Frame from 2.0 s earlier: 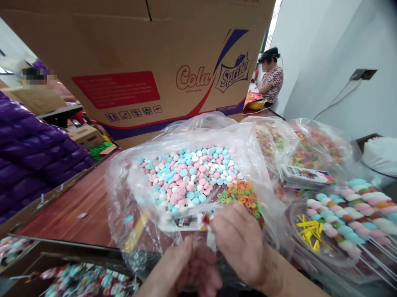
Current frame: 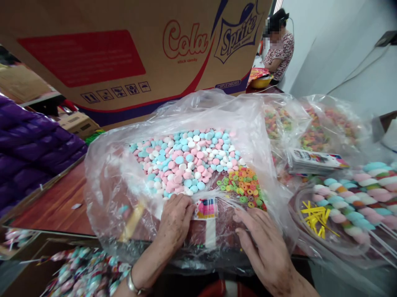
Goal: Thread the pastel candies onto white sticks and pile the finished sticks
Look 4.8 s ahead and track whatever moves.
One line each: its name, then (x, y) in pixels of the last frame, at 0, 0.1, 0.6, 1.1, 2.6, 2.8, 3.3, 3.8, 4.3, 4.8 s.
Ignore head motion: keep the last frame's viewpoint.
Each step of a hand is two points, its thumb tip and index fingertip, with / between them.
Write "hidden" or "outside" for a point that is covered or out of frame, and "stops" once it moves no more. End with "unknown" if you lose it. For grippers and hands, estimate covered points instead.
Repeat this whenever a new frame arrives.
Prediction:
printed clear candy wrapper: (198, 209) (201, 207) (226, 216) (240, 227) (241, 217) (240, 216) (229, 222) (222, 220) (233, 235) (230, 239)
pastel candy stick with blue base: (342, 221) (342, 221) (342, 221) (342, 221) (342, 221) (346, 209) (301, 210) (275, 213) (270, 232) (258, 235)
left hand: (192, 203)/(193, 212) (195, 204)/(196, 213) (226, 219)/(225, 214) (245, 232)/(233, 233) (243, 220)/(246, 217) (238, 219)/(242, 214) (232, 218)/(231, 232) (227, 216)/(225, 234) (235, 228)/(224, 243) (248, 261)/(243, 253)
right hand: (243, 230)/(235, 212) (236, 225)/(230, 206) (241, 212)/(239, 222) (250, 216)/(254, 226) (384, 231)/(375, 233) (395, 229)/(380, 227) (377, 237)/(351, 221) (345, 234)/(317, 218) (333, 230)/(305, 220) (307, 228)/(295, 231)

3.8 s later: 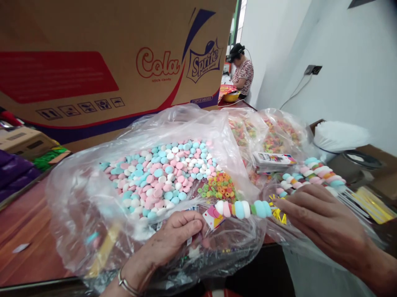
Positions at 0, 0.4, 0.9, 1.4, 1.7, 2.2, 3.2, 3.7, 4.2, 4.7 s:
printed clear candy wrapper: (202, 226) (212, 238) (211, 243) (208, 244) (211, 246) (214, 254) (201, 282) (205, 296) (208, 289) (202, 269)
pastel candy stick with blue base: (243, 210) (240, 227) (233, 233) (225, 235) (228, 236) (226, 247) (212, 271) (218, 268) (216, 274) (206, 264)
left hand: (205, 221)/(205, 239) (213, 231)/(205, 249) (226, 258)/(222, 253) (232, 263)/(223, 250) (231, 263)/(224, 249) (237, 268)/(234, 245) outside/(216, 277) (212, 257)/(210, 266) (209, 252)/(208, 273) (214, 231)/(213, 244)
right hand: (289, 216)/(273, 208) (282, 215)/(265, 211) (268, 218)/(261, 223) (258, 221)/(262, 232) (258, 218)/(267, 227) (251, 228)/(260, 242) (245, 247)/(260, 262) (247, 236)/(258, 251) (245, 242)/(259, 252) (231, 245)/(242, 251)

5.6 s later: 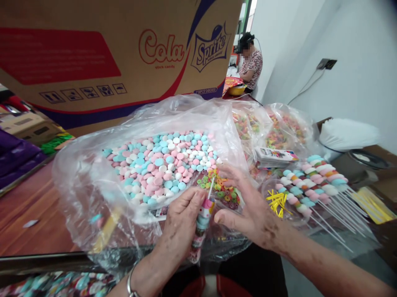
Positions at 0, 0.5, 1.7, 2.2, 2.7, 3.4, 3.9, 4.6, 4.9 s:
printed clear candy wrapper: (200, 231) (207, 225) (203, 243) (223, 232) (215, 228) (216, 230) (226, 236) (212, 237) (208, 242)
pastel candy stick with blue base: (200, 229) (207, 223) (205, 241) (223, 230) (217, 226) (217, 228) (227, 234) (212, 235) (209, 239)
gold twist tie: hidden hidden hidden hidden hidden (279, 189) (243, 204) (224, 205) (220, 203)
left hand: (205, 193)/(209, 205) (212, 201)/(210, 211) unknown
right hand: (216, 215)/(217, 178) (215, 203)/(217, 204) (231, 237)/(214, 221) (236, 231)/(239, 231) (283, 192)/(279, 196) (283, 191)/(277, 194) (246, 199)/(244, 205) (231, 208)/(229, 218) (232, 224)/(224, 220)

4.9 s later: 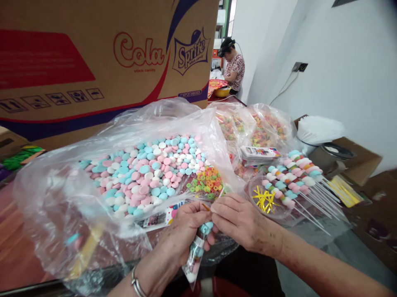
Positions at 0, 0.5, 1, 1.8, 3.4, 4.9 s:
printed clear candy wrapper: (197, 250) (181, 265) (175, 266) (139, 213) hidden hidden
pastel candy stick with blue base: (198, 247) (185, 263) (181, 264) (140, 213) hidden hidden
gold twist tie: (208, 208) (209, 236) (208, 237) hidden hidden hidden
printed clear candy wrapper: (161, 218) (161, 218) (161, 218) (161, 218) (161, 218) (180, 215)
left hand: (217, 213)/(213, 217) (218, 259)/(226, 258) (213, 260)/(222, 261) (115, 188)/(151, 209) (135, 246)/(139, 244) unknown
right hand: (219, 227)/(212, 225) (217, 259)/(216, 254) (217, 258)/(208, 252) (188, 205)/(183, 217) (198, 244)/(189, 252) (203, 210)/(200, 218)

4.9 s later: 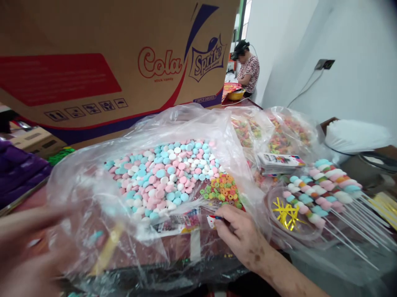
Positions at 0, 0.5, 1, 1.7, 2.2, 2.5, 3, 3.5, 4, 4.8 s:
printed clear candy wrapper: (195, 223) (225, 229) (238, 226) (190, 235) (201, 235) (202, 232) (202, 236) (211, 233) (209, 242) hidden
right hand: (219, 220)/(216, 229) (231, 222)/(228, 230) (238, 219)/(235, 229) (210, 225)/(212, 237) (214, 225)/(215, 234) (216, 220)/(226, 235) (220, 211)/(226, 228) (233, 236)/(222, 228) (229, 255)/(218, 255) (259, 236)/(249, 214)

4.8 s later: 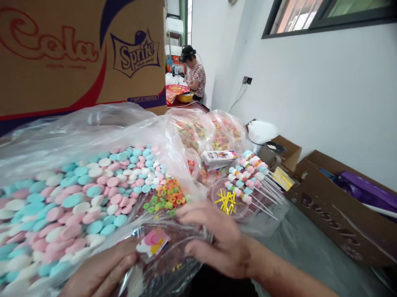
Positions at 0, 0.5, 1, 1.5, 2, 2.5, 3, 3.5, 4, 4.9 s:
printed clear candy wrapper: hidden hidden (125, 266) (121, 273) (126, 270) (135, 273) (131, 275) (133, 283) outside outside
pastel candy stick with pink base: (238, 191) (238, 191) (221, 205) (175, 236) (177, 235) (171, 248) (165, 253) (162, 256) (163, 274) outside
right hand: (187, 248)/(178, 227) (260, 192)/(255, 187) (261, 219)/(251, 209) (221, 224)/(211, 222) (222, 221)/(212, 218) (216, 226)/(206, 224) (207, 225)/(200, 232) (203, 226)/(197, 233) (195, 235)/(196, 240) (179, 261)/(190, 261)

